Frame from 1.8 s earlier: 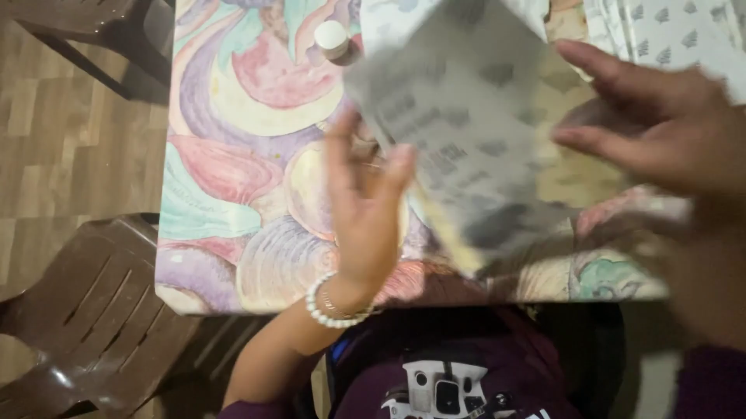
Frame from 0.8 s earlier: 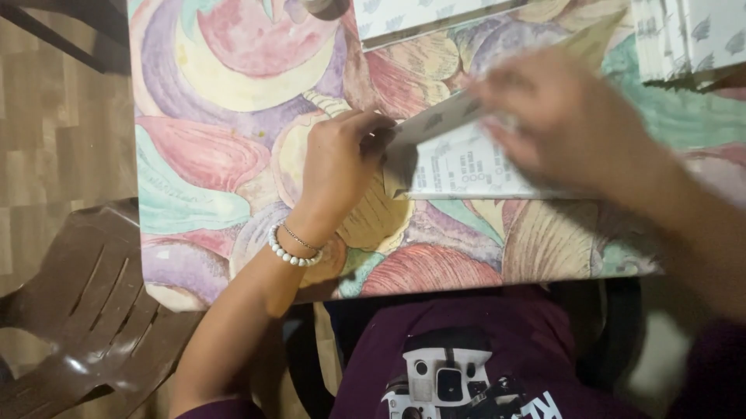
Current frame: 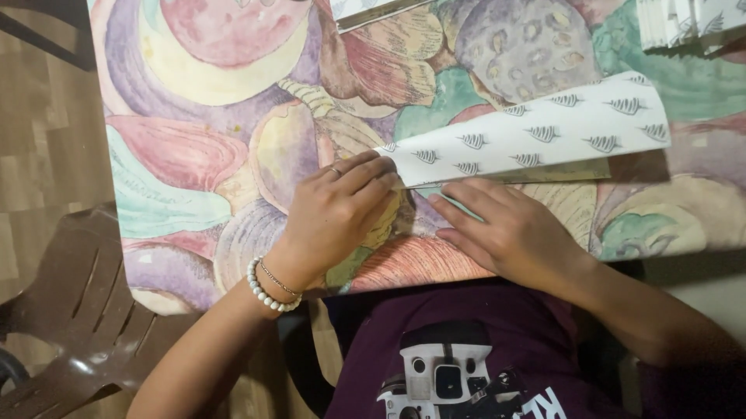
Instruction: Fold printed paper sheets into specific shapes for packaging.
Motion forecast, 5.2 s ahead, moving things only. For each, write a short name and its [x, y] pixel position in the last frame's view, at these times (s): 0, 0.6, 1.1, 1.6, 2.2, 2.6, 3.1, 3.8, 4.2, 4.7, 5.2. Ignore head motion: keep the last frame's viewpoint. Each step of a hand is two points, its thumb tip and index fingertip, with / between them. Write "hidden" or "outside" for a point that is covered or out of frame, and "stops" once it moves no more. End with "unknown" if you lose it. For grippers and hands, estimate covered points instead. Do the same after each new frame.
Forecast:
white leaf-printed paper sheet: [525, 137] [528, 146] [526, 143] [513, 138] [510, 146] [518, 147] [506, 151] [503, 147] [493, 152] [498, 148] [490, 142]
left hand: [397, 188]/[394, 180] [386, 187]/[380, 187] [386, 192]/[397, 179] [390, 196]/[396, 189] [385, 195]/[389, 194] [385, 195]/[397, 180] [372, 189]/[382, 197] [381, 195]/[403, 168] [379, 198]/[400, 172] [372, 206]/[437, 181] [403, 196]/[417, 191]
right hand: [439, 232]/[432, 200] [449, 197]/[418, 177] [440, 195]/[424, 178] [457, 188]/[451, 179] [475, 193]/[474, 183] [440, 199]/[432, 184] [518, 193]/[509, 180] [480, 204]/[457, 156] [448, 164]/[459, 130] [574, 105]/[600, 77] [551, 178]/[534, 170]

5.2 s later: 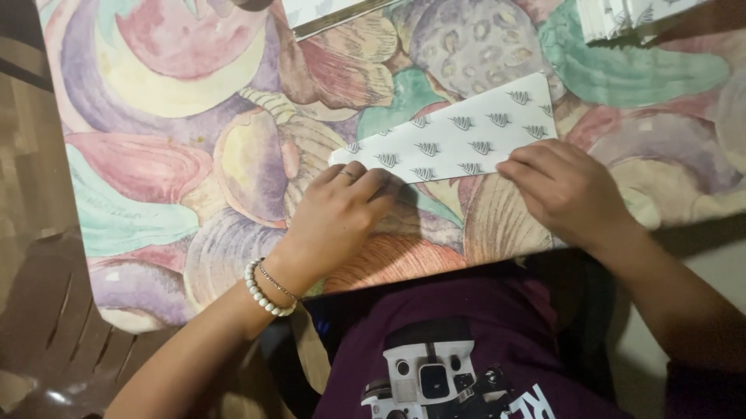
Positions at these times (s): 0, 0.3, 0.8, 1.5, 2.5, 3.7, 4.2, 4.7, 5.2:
left hand: [376, 198]/[390, 192] [378, 192]/[390, 190] [372, 190]/[384, 195] [376, 193]/[401, 160] [382, 199]/[421, 175] [402, 183]/[419, 169] [398, 183]/[432, 154] [411, 189]/[430, 149] [419, 188]/[448, 160]
right hand: [518, 172]/[502, 165] [528, 173]/[517, 166] [533, 172]/[520, 169] [432, 177]/[415, 128] [508, 173]/[497, 166] [524, 172]/[513, 169] [531, 174]/[510, 169] [470, 131]/[466, 110] [504, 167]/[496, 158]

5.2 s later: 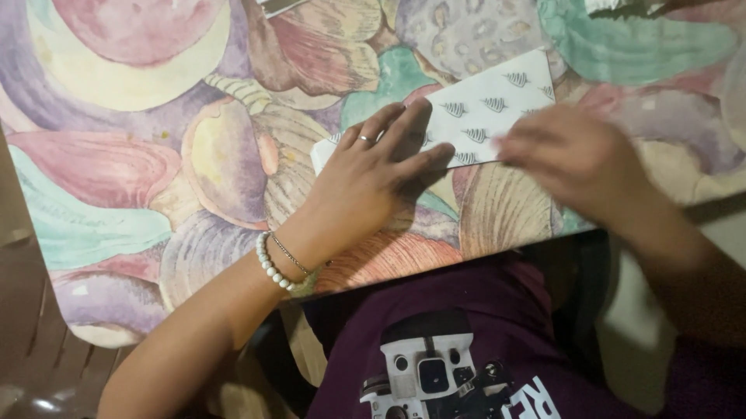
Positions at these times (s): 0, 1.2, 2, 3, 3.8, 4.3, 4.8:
white leaf-printed paper sheet: [449, 128] [456, 135] [454, 122] outside stops
left hand: [415, 182]/[446, 152] [360, 177]/[356, 142] [374, 188]/[350, 128] unknown
right hand: [505, 156]/[496, 146] [497, 79]/[500, 51] [506, 72]/[497, 67] outside outside outside outside

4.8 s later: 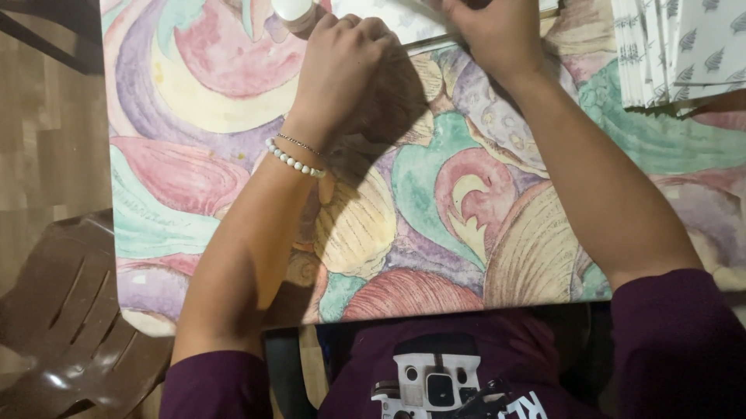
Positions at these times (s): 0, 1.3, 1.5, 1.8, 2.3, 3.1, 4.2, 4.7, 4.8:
white leaf-printed paper sheet: [414, 16] [418, 29] [433, 38] [443, 122] [452, 108] [447, 92] [441, 88] [418, 102] [408, 112]
left hand: [361, 49]/[380, 57] [370, 45]/[371, 36] [372, 41]/[376, 33] [318, 76]/[366, 61] [343, 102]/[335, 117] [309, 97]/[309, 88] [310, 94]/[315, 75] [318, 111]/[318, 79] [312, 106]/[315, 81]

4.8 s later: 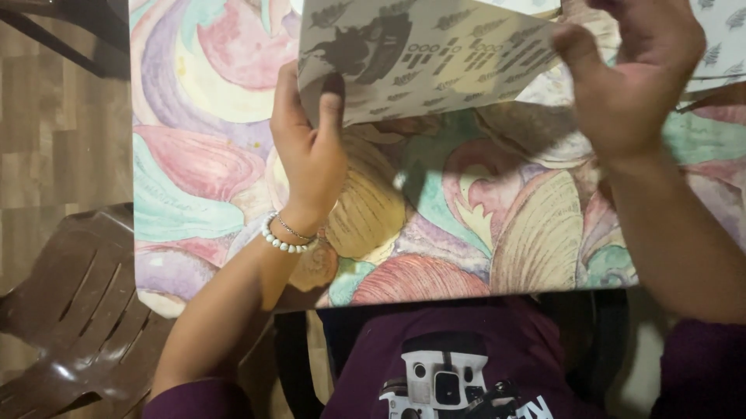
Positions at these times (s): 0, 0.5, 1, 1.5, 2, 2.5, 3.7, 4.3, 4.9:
white leaf-printed paper sheet: [422, 58] [404, 65] [404, 65] [412, 72] [448, 185] [448, 187] [456, 196] [449, 198] [447, 199]
left hand: [326, 88]/[329, 66] [308, 73]/[322, 65] [310, 80]/[326, 73] [316, 90]/[331, 88] [355, 130]/[356, 97] [371, 115]/[382, 115] [378, 136]/[377, 141] [356, 141]/[352, 150] [377, 160]/[392, 126]
right hand: [547, 27]/outside [456, 3]/[463, 6] [453, 10]/outside [466, 0]/[479, 10] [445, 114]/[441, 108] [436, 116]/[433, 113] [466, 133]/[422, 124] [460, 130]/[403, 123] [446, 137]/[417, 126]

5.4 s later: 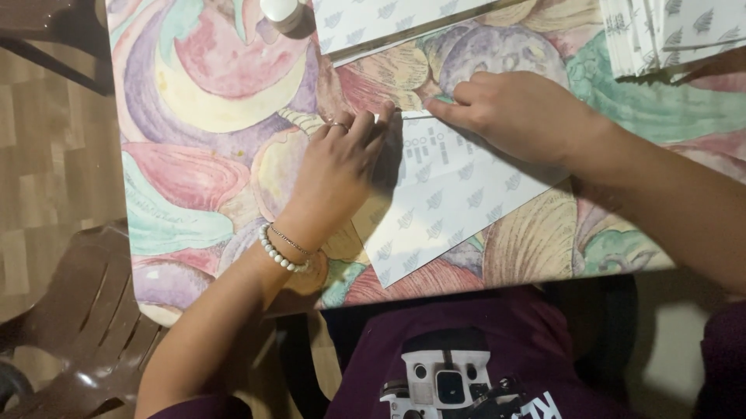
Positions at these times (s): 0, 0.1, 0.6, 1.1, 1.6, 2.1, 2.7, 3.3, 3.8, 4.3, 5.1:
white leaf-printed paper sheet: [443, 180] [444, 180] [449, 182] [446, 179] [450, 180] [452, 180] [453, 175] [455, 171] [455, 174] [443, 174] [459, 173]
left hand: [369, 153]/[389, 113] [370, 155]/[395, 115] [382, 158]/[388, 139] [394, 157]/[404, 133] [390, 164]/[427, 111] [405, 155]/[425, 120] [413, 152]/[438, 113] [431, 149]/[455, 97] [426, 142]/[452, 100] [413, 156]/[442, 96] [403, 147]/[404, 101]
right hand: [483, 112]/[430, 100] [483, 114]/[427, 102] [484, 118]/[430, 110] [533, 101]/[519, 99] [556, 108]/[487, 100] [551, 109]/[476, 98] [556, 117]/[468, 93] [552, 111]/[511, 93] [552, 109]/[528, 96] [510, 121]/[475, 91] [601, 106]/[567, 90]

